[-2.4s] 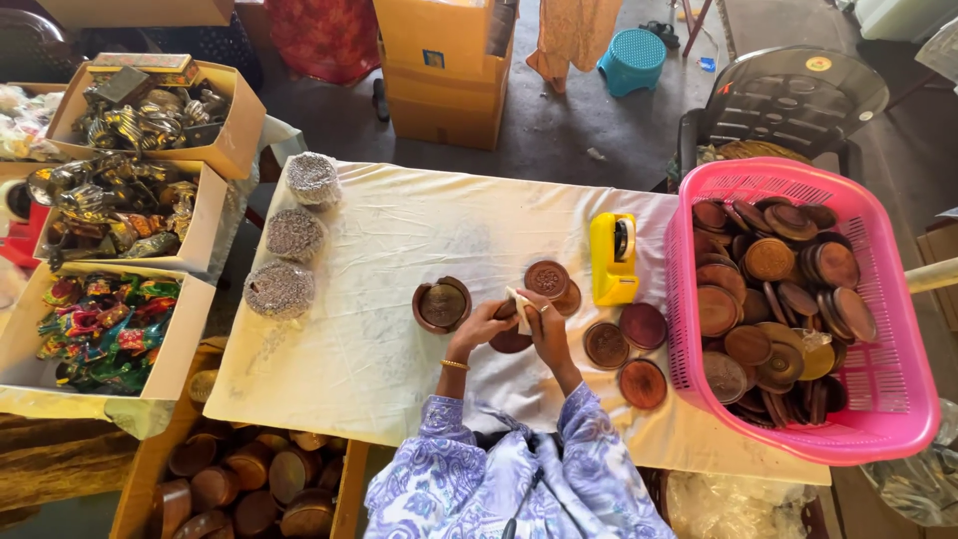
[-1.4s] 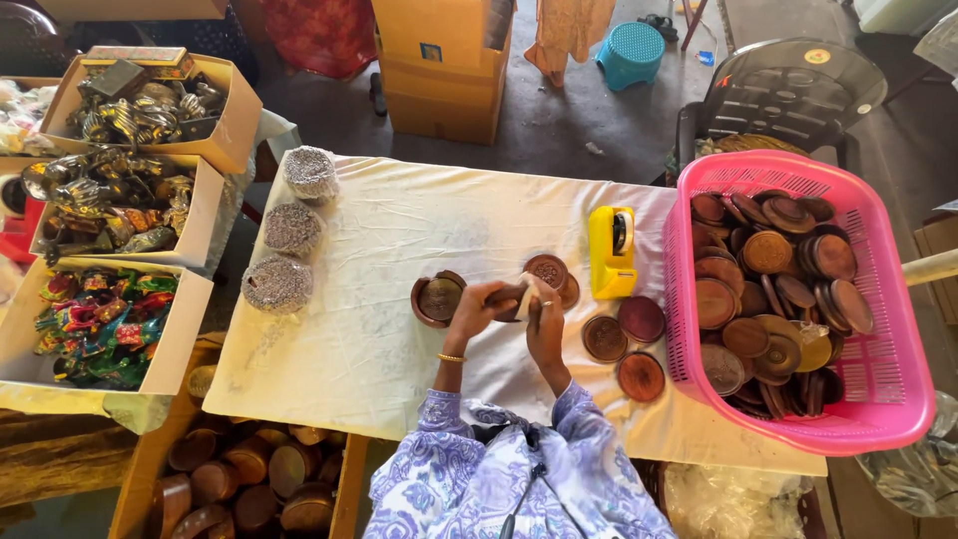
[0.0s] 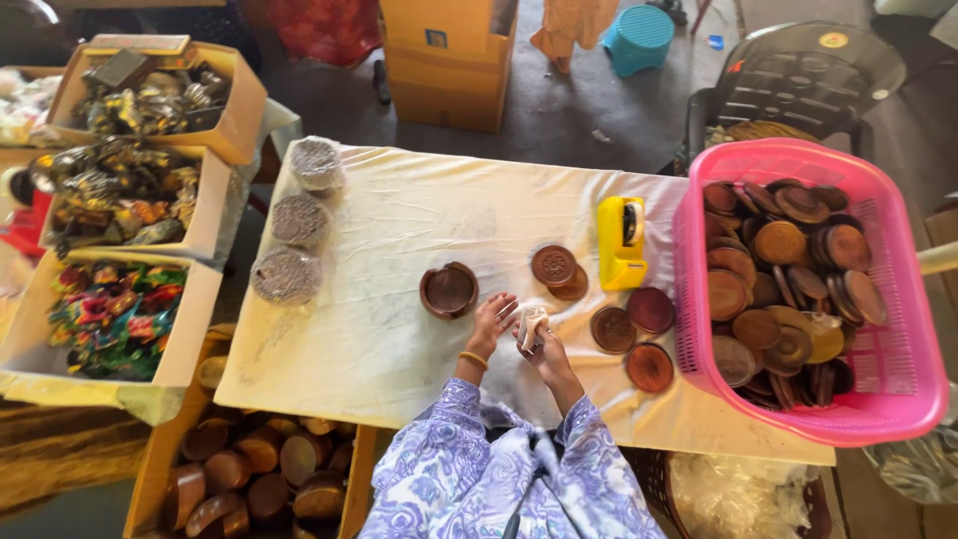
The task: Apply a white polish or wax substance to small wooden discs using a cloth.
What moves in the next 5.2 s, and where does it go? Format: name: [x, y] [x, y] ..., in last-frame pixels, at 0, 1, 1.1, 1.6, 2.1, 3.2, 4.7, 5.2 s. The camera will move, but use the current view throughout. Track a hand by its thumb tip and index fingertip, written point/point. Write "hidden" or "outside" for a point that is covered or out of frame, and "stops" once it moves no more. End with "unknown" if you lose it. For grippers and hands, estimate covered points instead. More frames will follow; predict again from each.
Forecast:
white polishing cloth: [530, 328] [574, 334] [570, 329] [520, 252] [501, 257] hidden [498, 298] [487, 297]
carved brown wooden disc: [552, 265] [536, 271] [533, 284] [510, 288] [482, 301] [487, 282] [483, 326] [484, 311]
left hand: [500, 295]/[505, 292] [527, 295]/[516, 268] [532, 295]/[521, 297] [490, 262]/[524, 259] [467, 273]/[512, 268] [458, 275]/[506, 270] [462, 299]/[499, 287] [466, 285]/[496, 277]
right hand: [539, 319]/[521, 317] [586, 331]/[572, 324] [581, 327]/[571, 324] [510, 278]/[513, 247] [486, 292]/[482, 263] [501, 293]/[504, 263] [500, 307]/[503, 282] [487, 309]/[490, 279]

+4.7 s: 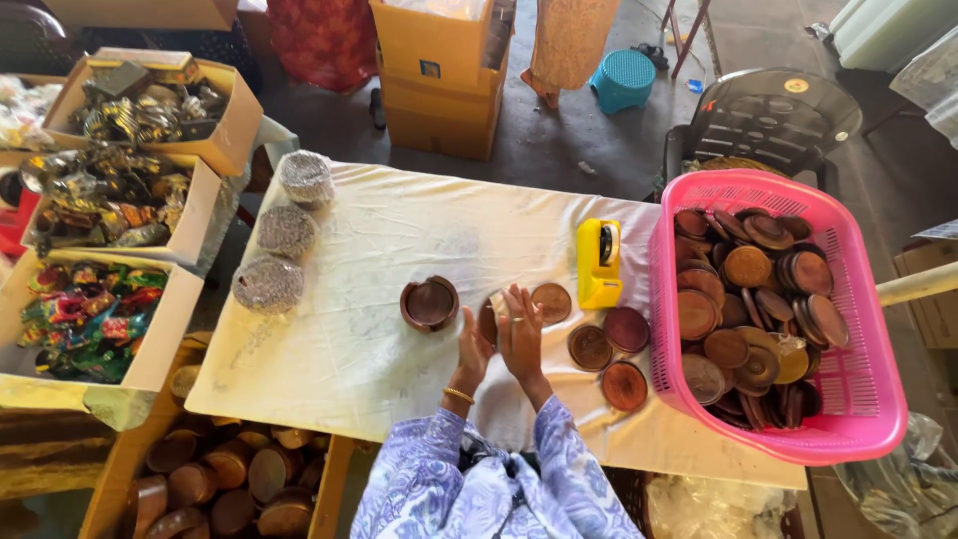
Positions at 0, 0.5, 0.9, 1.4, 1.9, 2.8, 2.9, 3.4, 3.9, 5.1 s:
white polishing cloth: [500, 305] [490, 304] [500, 296] [500, 296] [538, 311] [534, 303] [509, 309] [536, 318] hidden hidden
carved brown wooden disc: [493, 320] [494, 299] [489, 304] [498, 300] [509, 319] [510, 316] [505, 329] [514, 326] [504, 327] [507, 332]
left hand: [464, 306]/[500, 297] [469, 292]/[499, 286] [457, 294]/[498, 290] [456, 295]/[505, 290] [509, 342]/[516, 330] [512, 330]/[513, 316] [503, 340]/[509, 327] [514, 343]/[516, 326] [505, 338]/[503, 327] [510, 344]/[505, 331]
right hand: [502, 315]/[505, 290] [489, 316]/[493, 287] [494, 311]/[497, 284] [494, 317]/[494, 288] [538, 302]/[535, 292] [535, 300]/[531, 303] [508, 314]/[510, 300] [534, 309]/[538, 305] [510, 309]/[507, 303] [520, 308]/[518, 309]

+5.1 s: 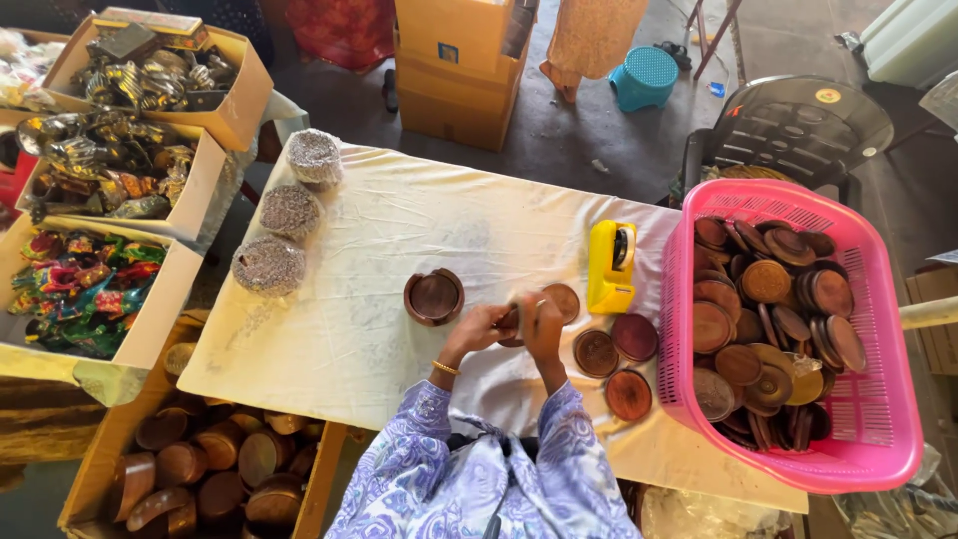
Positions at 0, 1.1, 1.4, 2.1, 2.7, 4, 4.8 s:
white polishing cloth: hidden [555, 299] [507, 307] [544, 315] [507, 303] [522, 297] [497, 279]
carved brown wooden disc: [510, 320] [517, 308] [504, 329] [524, 302] [513, 327] [508, 300] [514, 292]
left hand: [513, 332]/[509, 319] [515, 314]/[511, 294] [508, 335]/[507, 316] [522, 307]/[513, 288] [517, 336]/[516, 320] [499, 292]/[509, 287] [483, 286]/[510, 283]
right hand: [526, 296]/[524, 298] [543, 290]/[553, 288] [508, 308]/[506, 289] [565, 296]/[541, 293] [506, 302]/[509, 296] [531, 292]/[534, 285] [489, 306]/[494, 277]

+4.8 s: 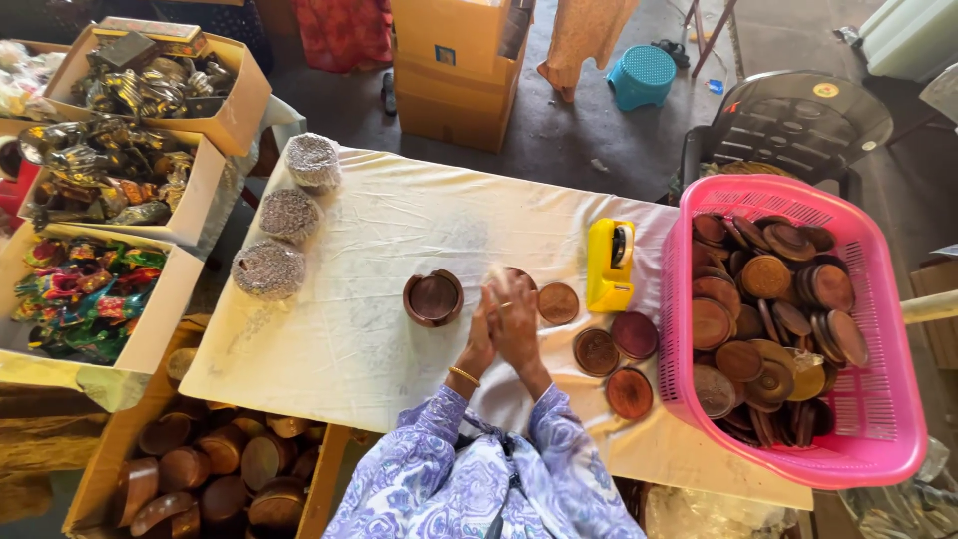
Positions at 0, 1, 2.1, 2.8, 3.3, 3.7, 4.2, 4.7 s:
white polishing cloth: [497, 280] [493, 286] [493, 311] [484, 297] [468, 304] [472, 308] [469, 296] [494, 297]
carved brown wooden disc: [515, 293] [519, 312] [483, 301] [472, 299] [480, 300] [481, 303] [497, 301] [490, 314]
left hand: [483, 288]/[511, 284] [479, 290]/[499, 287] [471, 281]/[477, 267] [444, 280]/[489, 275] [444, 281]/[493, 279] [456, 279]/[497, 283] [473, 283]/[510, 283] [473, 288]/[502, 283]
right hand: [490, 308]/[494, 279] [487, 307]/[490, 278] [499, 304]/[493, 289] [495, 304]/[492, 281] [479, 316]/[470, 298] [483, 312]/[475, 295] [480, 308]/[470, 286] [504, 302]/[500, 278]

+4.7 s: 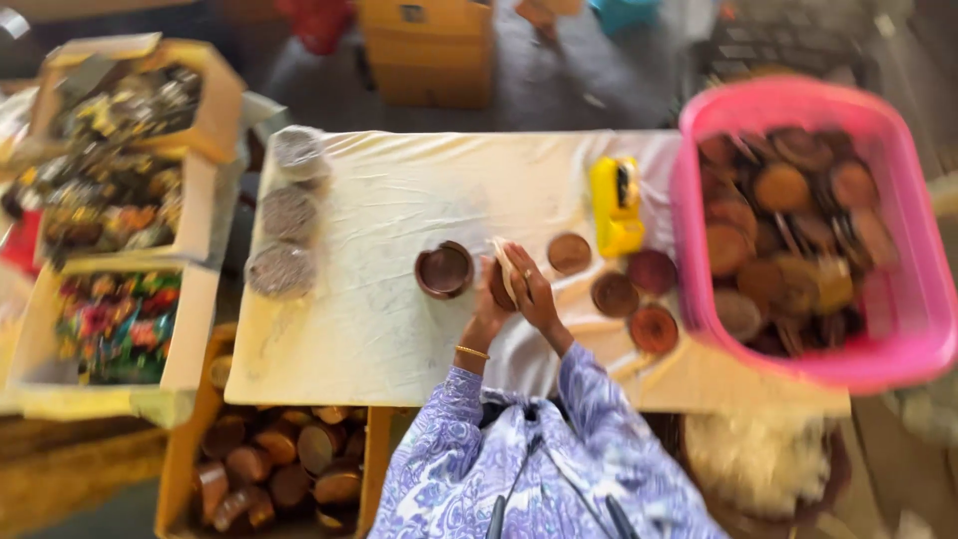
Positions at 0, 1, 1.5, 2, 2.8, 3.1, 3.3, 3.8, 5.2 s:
white polishing cloth: [503, 266] [484, 261] [503, 247] [515, 261] [511, 270] [506, 279] [524, 263] [496, 273] [481, 262]
carved brown wooden disc: [501, 283] [508, 268] [493, 272] [503, 273] [504, 276] [503, 275] [506, 276] [503, 267] [488, 267]
left hand: [482, 258]/[512, 251] [470, 254]/[513, 246] [460, 254]/[503, 241] [465, 252]/[511, 240] [471, 254]/[515, 247] [470, 252]/[512, 243] [473, 253]/[515, 245] [464, 248]/[509, 237] [445, 247]/[493, 243]
right hand: [513, 271]/[507, 246] [487, 288]/[483, 255] [496, 274]/[505, 239] [513, 285]/[509, 273] [511, 279]/[512, 265] [514, 288]/[509, 270] [519, 275]/[518, 264] [497, 289]/[496, 271] [479, 290]/[473, 264]

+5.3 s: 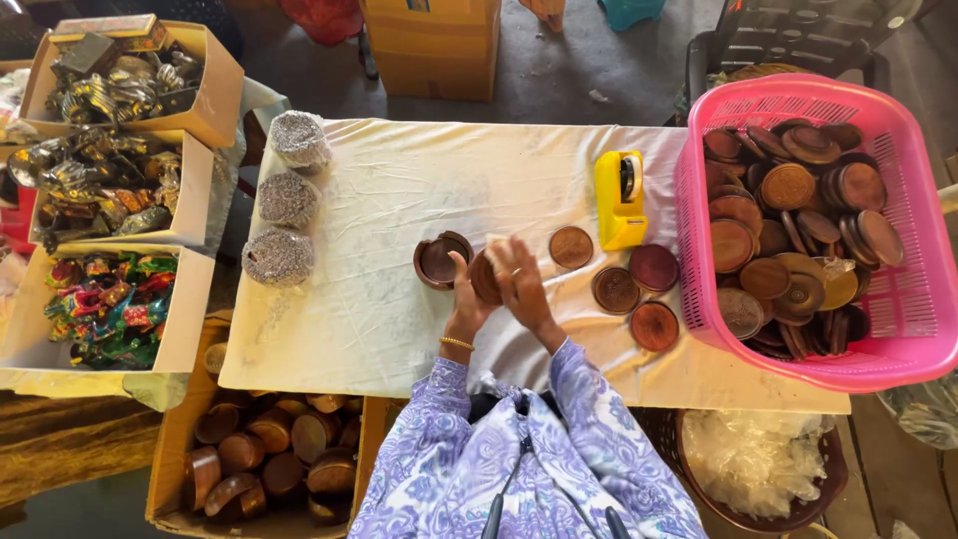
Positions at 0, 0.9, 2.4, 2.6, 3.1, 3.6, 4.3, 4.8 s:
white polishing cloth: [498, 252] [484, 263] [522, 267] [495, 287] [519, 286] [484, 266] [536, 273] [497, 282]
carved brown wooden disc: [488, 275] hidden [507, 291] [505, 311] [506, 268] [509, 266] [514, 262] [501, 296]
left hand: [446, 250]/[499, 244] [462, 266]/[502, 263] [507, 267]/[503, 271] [514, 280]/[502, 283] [495, 256]/[493, 256] [501, 287]/[499, 281] [505, 269]/[502, 259] [504, 288]/[498, 277]
right hand: [495, 276]/[489, 252] [484, 281]/[473, 255] [534, 264]/[532, 253] [504, 285]/[493, 269] [533, 268]/[520, 265] [497, 281]/[489, 260] [541, 263]/[539, 248] [507, 278]/[499, 261]

